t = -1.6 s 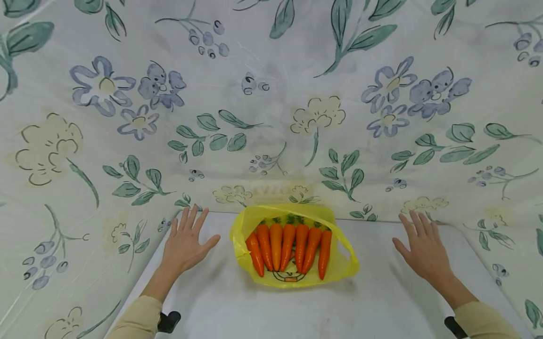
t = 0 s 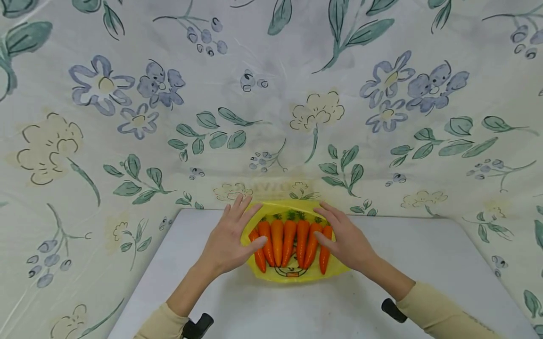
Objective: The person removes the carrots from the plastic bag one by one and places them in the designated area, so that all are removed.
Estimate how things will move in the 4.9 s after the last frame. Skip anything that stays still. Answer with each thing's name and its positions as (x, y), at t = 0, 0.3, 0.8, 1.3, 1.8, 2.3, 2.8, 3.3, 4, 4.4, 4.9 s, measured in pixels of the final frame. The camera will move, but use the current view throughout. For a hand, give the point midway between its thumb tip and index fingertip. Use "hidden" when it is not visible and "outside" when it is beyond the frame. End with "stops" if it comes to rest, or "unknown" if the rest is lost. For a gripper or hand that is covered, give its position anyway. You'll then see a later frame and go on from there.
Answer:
orange carrot with green top: (288, 239) (288, 239) (288, 239) (288, 239) (288, 239) (288, 239) (291, 235) (291, 235) (298, 236) stops
left hand: (250, 220) (253, 225) (245, 233) (242, 241) (241, 246) (242, 246) (242, 252) (241, 255) stops
right hand: (300, 221) (290, 232) (283, 239) (270, 242) (271, 244) (270, 247) (271, 248) (274, 246) (280, 239) (280, 240) (283, 244)

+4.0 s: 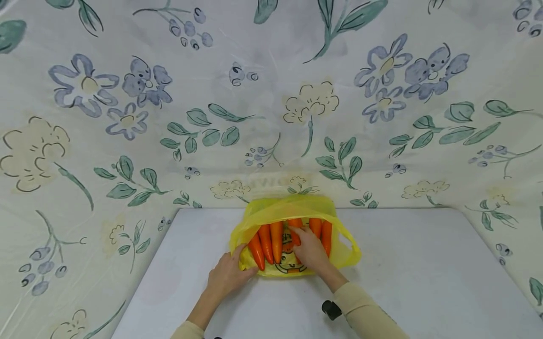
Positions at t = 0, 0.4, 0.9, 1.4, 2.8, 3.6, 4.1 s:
orange carrot with green top: (295, 233) (295, 233) (298, 235) (299, 238) (297, 247) (325, 220) (359, 209)
right hand: (279, 236) (279, 237) (282, 241) (284, 250) (289, 260) (315, 233) (347, 221)

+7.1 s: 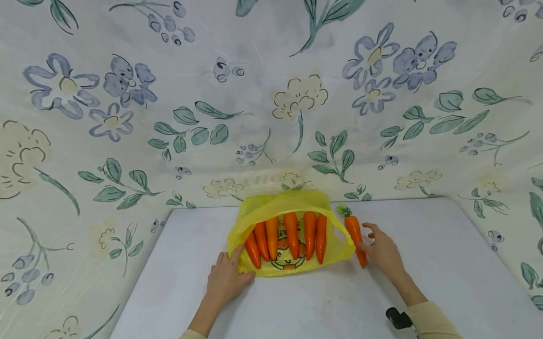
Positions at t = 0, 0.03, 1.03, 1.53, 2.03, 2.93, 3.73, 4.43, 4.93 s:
right hand: (346, 234) (346, 234) (342, 220) (333, 215) (320, 216) (282, 232) (278, 225) (278, 229) (278, 231)

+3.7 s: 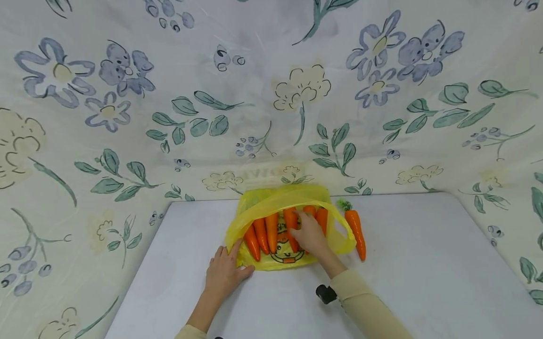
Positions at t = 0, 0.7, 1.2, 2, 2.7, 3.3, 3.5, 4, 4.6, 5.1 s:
orange carrot with green top: (292, 227) (290, 224) (290, 224) (289, 224) (290, 224) (290, 225) (290, 227) (291, 235) (292, 243) (294, 250)
right hand: (278, 219) (278, 223) (278, 225) (278, 224) (279, 223) (278, 224) (278, 225) (280, 237) (282, 246) (283, 253)

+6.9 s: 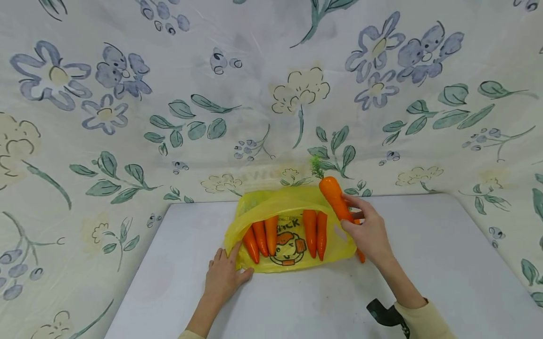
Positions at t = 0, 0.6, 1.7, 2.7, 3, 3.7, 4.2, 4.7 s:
orange carrot with green top: (338, 202) (372, 211) (370, 232) stops
right hand: (328, 207) (359, 215) (358, 235) (356, 234) (358, 234) (355, 229) (349, 224) (344, 220)

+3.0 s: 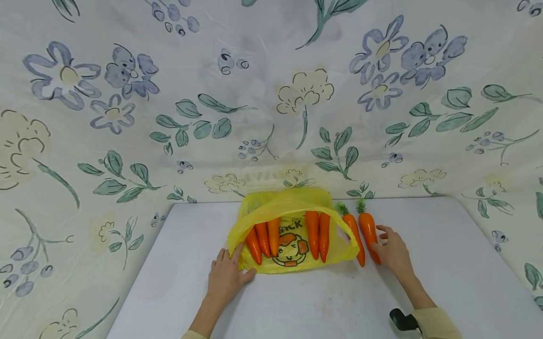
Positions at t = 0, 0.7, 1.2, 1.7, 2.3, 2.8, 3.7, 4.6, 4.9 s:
right hand: (361, 235) (358, 230) (351, 225) (347, 221) (338, 218) (336, 213) (319, 210) (294, 227) (295, 226)

